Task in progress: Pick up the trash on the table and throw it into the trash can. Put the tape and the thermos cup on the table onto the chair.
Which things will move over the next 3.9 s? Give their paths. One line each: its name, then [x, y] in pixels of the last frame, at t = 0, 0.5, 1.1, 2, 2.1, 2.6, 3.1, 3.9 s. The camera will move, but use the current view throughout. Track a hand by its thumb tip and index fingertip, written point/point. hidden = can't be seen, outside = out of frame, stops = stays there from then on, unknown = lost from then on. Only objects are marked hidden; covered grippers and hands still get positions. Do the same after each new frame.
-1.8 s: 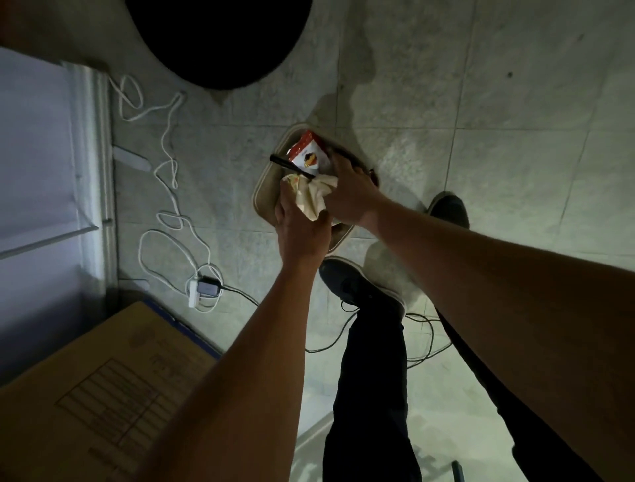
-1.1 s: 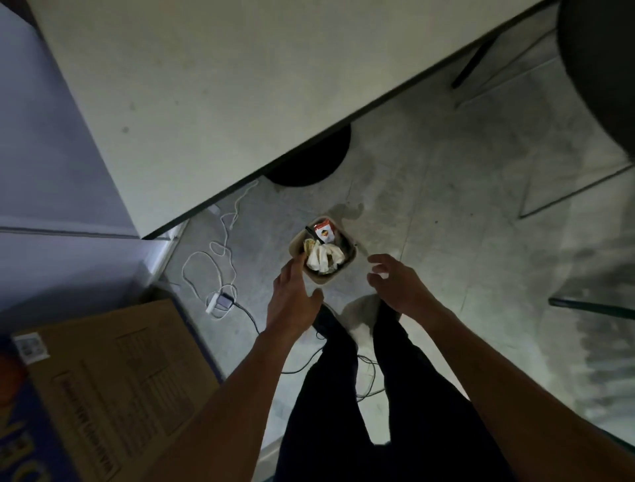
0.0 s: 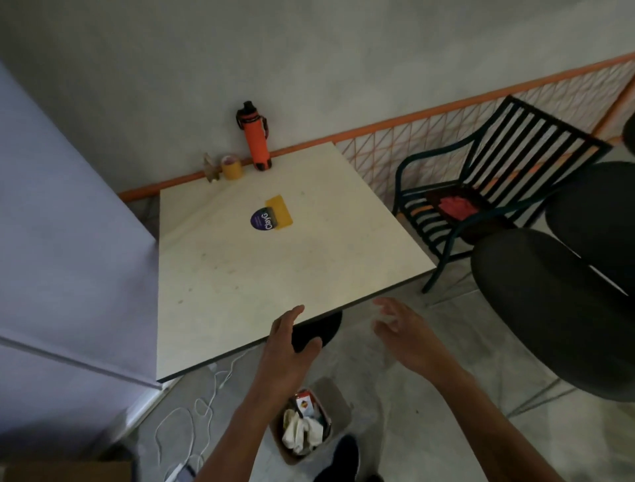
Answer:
yellow tape roll: [231, 167] [231, 167] [231, 167] [231, 167] [231, 167] [231, 167] [229, 169] [252, 168]
small crumpled beige tape piece: [211, 168] [211, 168] [211, 168] [211, 168] [211, 168] [211, 168] [212, 169] [230, 175]
left hand: [316, 336]/[303, 303] [301, 252]/[288, 232] [277, 212]/[259, 200] [230, 138]/[217, 127] [221, 139]/[207, 129] [209, 152]/[196, 147] [207, 159]/[205, 157] [220, 158]/[222, 157]
right hand: [375, 322]/[373, 300] [345, 239]/[343, 222] [313, 196]/[308, 187] [251, 134]/[248, 128] [243, 137]/[241, 129] [223, 164]/[226, 145] [226, 173]/[227, 152] [244, 173]/[249, 147]

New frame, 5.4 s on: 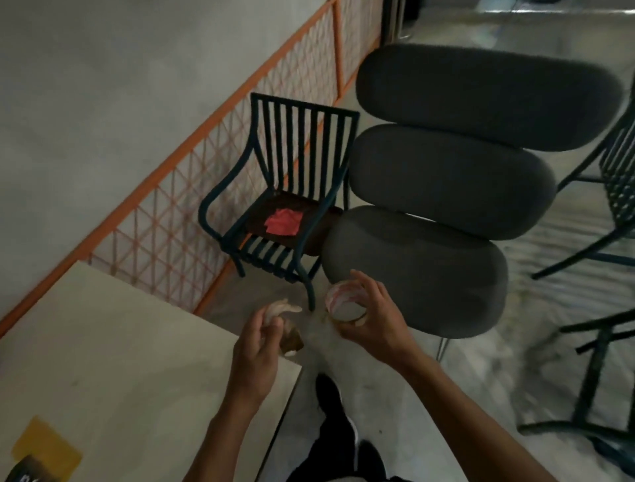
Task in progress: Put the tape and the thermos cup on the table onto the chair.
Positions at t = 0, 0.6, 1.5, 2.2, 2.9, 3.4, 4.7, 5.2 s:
yellow tape roll: [347, 303] [382, 253] [419, 227] [418, 220] [421, 223] [421, 223] [421, 223] hidden
small crumpled beige tape piece: [285, 324] [335, 249] [387, 217] [404, 210] [406, 213] [406, 213] [406, 213] hidden
left hand: [277, 318]/[279, 306] [332, 237]/[336, 233] [389, 207]/[389, 204] [404, 206]/[406, 202] [402, 211]/[399, 199] [391, 204]/[383, 194] [243, 298]/[220, 286] [225, 436]/[190, 432]
right hand: [334, 328]/[351, 270] [368, 260]/[392, 226] [410, 227]/[426, 211] [409, 220]/[427, 210] [415, 227]/[438, 212] [412, 212]/[424, 198] [283, 277]/[272, 260] [261, 361]/[243, 353]

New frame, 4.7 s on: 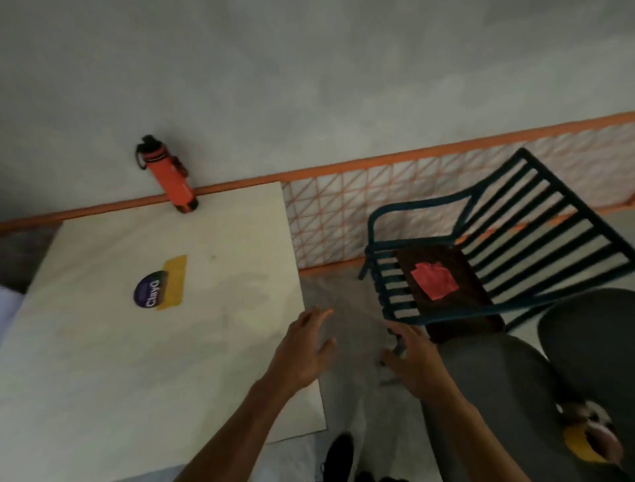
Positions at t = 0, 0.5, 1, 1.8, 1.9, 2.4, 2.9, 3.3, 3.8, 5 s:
orange thermos with black lid: [168, 176] [168, 176] [168, 176] [168, 176] [168, 176] [168, 176] [168, 176] [169, 173] [164, 168] [236, 161]
left hand: [334, 336]/[328, 306] [225, 426]/[213, 392] [147, 436]/[139, 398] [81, 319]/[77, 290] [80, 299]/[78, 270] [97, 189]/[92, 163] [141, 148]/[127, 121] [165, 159]/[147, 139] [151, 152]/[134, 125] [194, 145]/[192, 60]
right hand: [380, 355]/[386, 327] [297, 402]/[293, 378] [224, 398]/[226, 370] [162, 294]/[174, 270] [160, 273]/[172, 250] [145, 175]/[154, 152] [149, 160]/[168, 127] [150, 180]/[172, 161] [153, 180]/[169, 159] [199, 211]/[255, 168]

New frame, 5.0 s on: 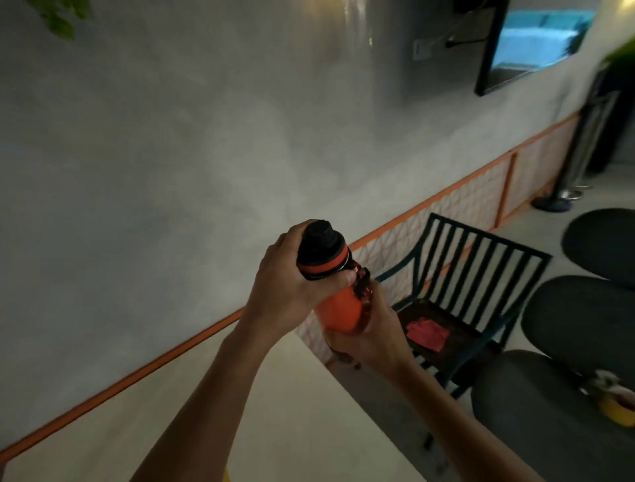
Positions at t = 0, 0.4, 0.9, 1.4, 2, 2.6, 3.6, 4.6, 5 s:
orange thermos with black lid: [332, 282] [517, 317] outside outside outside outside outside outside outside
left hand: [352, 275]/[325, 223] [603, 318]/[569, 252] outside outside outside outside outside outside outside/[623, 363]
right hand: [323, 334]/[352, 282] [498, 373]/[548, 319] outside outside outside outside outside outside outside

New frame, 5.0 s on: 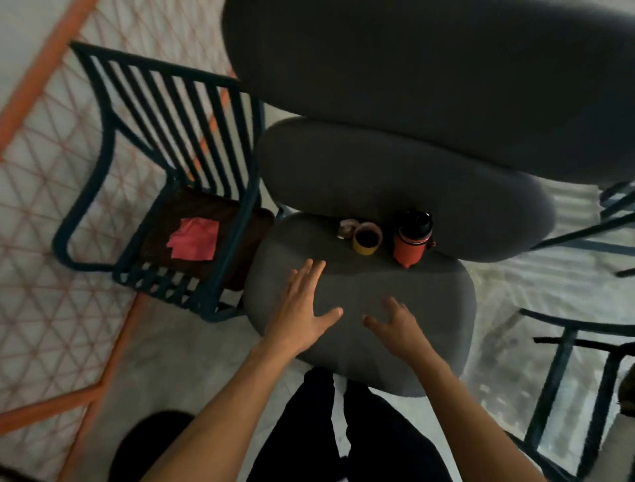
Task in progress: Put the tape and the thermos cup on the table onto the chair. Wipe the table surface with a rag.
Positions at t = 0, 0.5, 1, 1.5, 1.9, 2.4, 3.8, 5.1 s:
red rag: [193, 238] [193, 238] [193, 238] [193, 238] [193, 238] [193, 238] [186, 244] [65, 251]
left hand: [343, 307]/[320, 259] [267, 363]/[235, 320] [164, 352]/[132, 319] [124, 320]/[104, 292] [134, 306]/[115, 281] [156, 243]/[147, 221] [170, 235]/[171, 231] outside
right hand: [362, 317]/[380, 297] [284, 353]/[288, 335] [175, 328]/[180, 294] [148, 278]/[165, 254] [161, 259]/[178, 242] [177, 223]/[194, 213] [194, 232]/[195, 231] [81, 208]/[68, 204]

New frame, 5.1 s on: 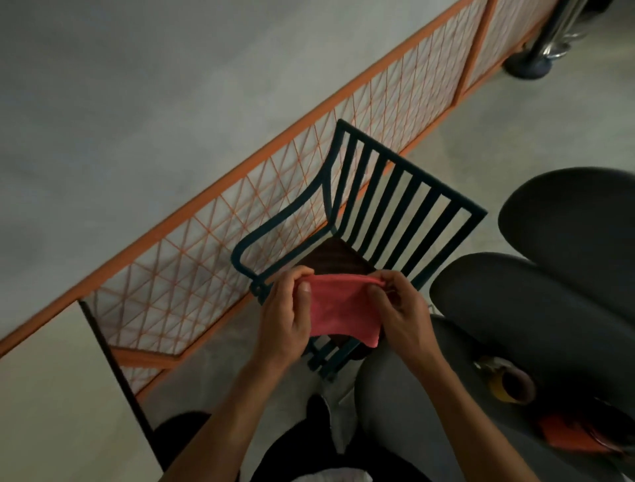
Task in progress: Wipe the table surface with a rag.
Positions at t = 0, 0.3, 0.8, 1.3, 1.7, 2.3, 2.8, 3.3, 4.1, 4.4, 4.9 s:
red rag: [341, 308] [332, 304] [307, 311] outside outside outside outside outside outside outside outside
left hand: [306, 282]/[312, 267] [290, 269]/[295, 253] [243, 279]/[259, 266] outside unknown
right hand: [373, 285]/[368, 279] [370, 268]/[363, 261] [348, 260]/[339, 251] [281, 452]/[264, 437] outside outside outside outside outside outside outside

